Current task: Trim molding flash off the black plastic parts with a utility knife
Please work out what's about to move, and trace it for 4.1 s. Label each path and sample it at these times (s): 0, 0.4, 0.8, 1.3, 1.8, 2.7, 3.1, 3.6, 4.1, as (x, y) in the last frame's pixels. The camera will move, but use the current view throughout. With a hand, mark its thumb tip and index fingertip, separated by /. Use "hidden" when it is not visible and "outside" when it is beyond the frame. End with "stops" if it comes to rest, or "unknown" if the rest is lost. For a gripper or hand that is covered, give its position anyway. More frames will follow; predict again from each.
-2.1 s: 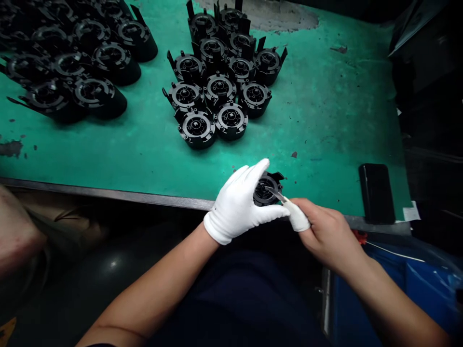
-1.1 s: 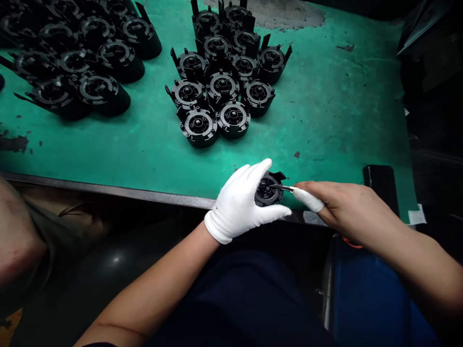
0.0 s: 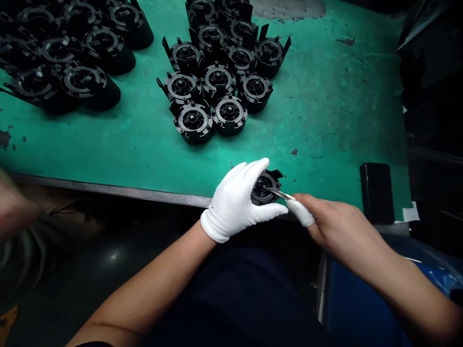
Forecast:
slim utility knife: (286, 197) (280, 184) (288, 184) (284, 187) (286, 196) (289, 187) (284, 195) (278, 215) (280, 198)
left hand: (288, 214)/(271, 163) (280, 210)/(256, 168) (280, 221)/(252, 162) (282, 211)/(261, 163) (284, 212)/(261, 164) (278, 223)/(250, 172) (276, 213)/(262, 161) (287, 219)/(260, 169) (288, 221)/(260, 175)
right hand: (303, 214)/(289, 203) (288, 195)/(275, 187) (306, 198)/(289, 184) (306, 203)/(287, 186) (300, 212)/(284, 199) (303, 201)/(289, 189) (301, 213)/(286, 201) (294, 229)/(278, 211) (294, 210)/(282, 198)

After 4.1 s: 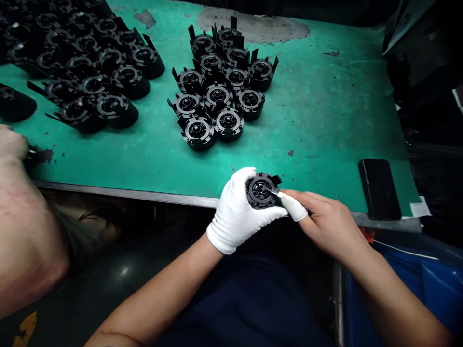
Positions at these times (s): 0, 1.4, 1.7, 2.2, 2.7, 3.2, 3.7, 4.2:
black round plastic part: (262, 191) (263, 189) (261, 188) (257, 182) (257, 185) (261, 189) stops
slim utility knife: (279, 195) (285, 200) (295, 195) (278, 194) (291, 187) (276, 207) (277, 203) (277, 202)
left hand: (287, 214)/(257, 173) (289, 206)/(259, 178) (283, 211)/(261, 169) (268, 209)/(264, 160) (276, 211)/(264, 166) (284, 213)/(258, 169) stops
right hand: (292, 204)/(281, 195) (300, 215)/(290, 202) (307, 209)/(297, 199) (303, 200)/(284, 192) (303, 198)/(293, 192) (294, 222)/(277, 208) (295, 217)/(279, 204) (299, 216)/(276, 205)

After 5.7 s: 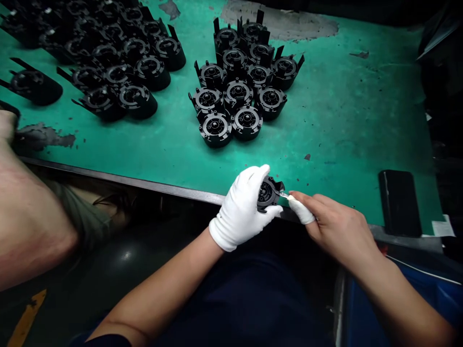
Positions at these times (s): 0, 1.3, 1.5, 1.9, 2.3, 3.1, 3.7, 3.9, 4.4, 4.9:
black round plastic part: (267, 194) (264, 193) (267, 193) (268, 195) (269, 195) (261, 189) (259, 195) (252, 191) (238, 174) (237, 173)
slim utility knife: (286, 196) (285, 206) (283, 209) (279, 206) (279, 207) (251, 246) (366, 246) (360, 233) (268, 185) (263, 186)
left hand: (281, 210)/(269, 169) (279, 212)/(272, 168) (279, 213)/(278, 167) (273, 213)/(286, 168) (273, 213)/(286, 169) (282, 211)/(252, 167) (278, 206)/(251, 171) (258, 205)/(254, 163) (259, 194)/(230, 148) (254, 184)/(234, 149)
right hand: (298, 209)/(290, 196) (302, 220)/(286, 206) (302, 222)/(281, 209) (302, 218)/(281, 206) (303, 217)/(280, 209) (255, 261)/(250, 266) (350, 247)/(329, 260) (364, 224)/(349, 227) (279, 194)/(267, 184) (275, 192)/(264, 186)

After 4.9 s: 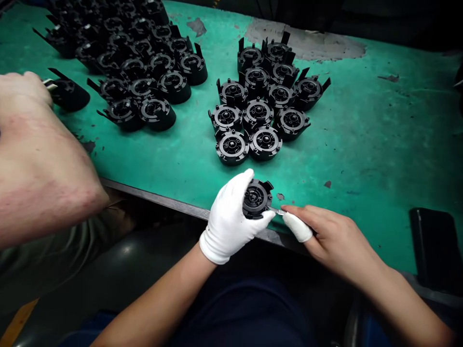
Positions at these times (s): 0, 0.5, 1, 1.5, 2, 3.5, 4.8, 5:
black round plastic part: (255, 198) (255, 197) (256, 197) (258, 211) (286, 252) (284, 244) (295, 261) (301, 290)
slim utility knife: (281, 213) (281, 213) (283, 211) (312, 232) (311, 263) (300, 246) (326, 270) (309, 265)
left hand: (272, 211)/(254, 172) (275, 217)/(255, 174) (273, 213)/(255, 174) (278, 216)/(257, 173) (281, 241)/(288, 228) (274, 235)/(288, 226) (307, 298)/(299, 238) outside/(294, 240)
right hand: (294, 223)/(282, 211) (297, 220)/(285, 208) (296, 222)/(283, 211) (293, 244)/(292, 206) (313, 276)/(292, 254) (308, 253)/(298, 271) (311, 265)/(299, 245) (298, 275)/(280, 258)

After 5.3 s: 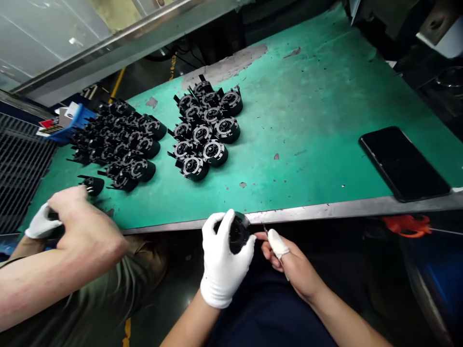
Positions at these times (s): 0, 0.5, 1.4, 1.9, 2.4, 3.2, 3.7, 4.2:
black round plastic part: (237, 232) (240, 220) (239, 220) (245, 223) (240, 225) (239, 227) (220, 226) (211, 249)
slim utility knife: (268, 234) (254, 231) (253, 225) (258, 225) (254, 228) (253, 226) (273, 229) (276, 235)
left hand: (247, 236)/(230, 213) (251, 233)/(230, 211) (250, 236)/(230, 213) (251, 237)/(236, 217) (251, 239)/(241, 220) (252, 237)/(243, 226) (227, 254)/(213, 214) (217, 271)/(214, 222)
right hand: (269, 234)/(255, 239) (258, 233)/(252, 245) (258, 226)/(258, 245) (262, 228)/(260, 245) (258, 230)/(260, 246) (257, 226)/(268, 244) (268, 239)/(260, 245) (261, 249)/(263, 254)

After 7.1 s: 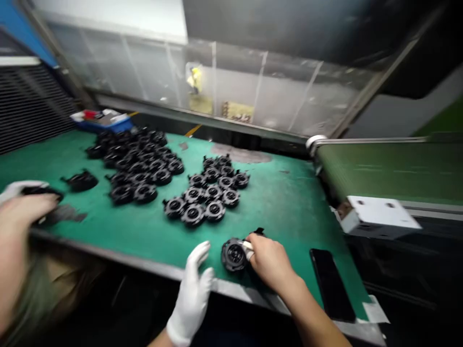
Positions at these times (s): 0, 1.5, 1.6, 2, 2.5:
slim utility knife: (246, 246) hidden hidden (277, 267) (304, 257)
black round plastic part: (257, 241) (245, 254) (245, 254) (258, 248) (258, 251)

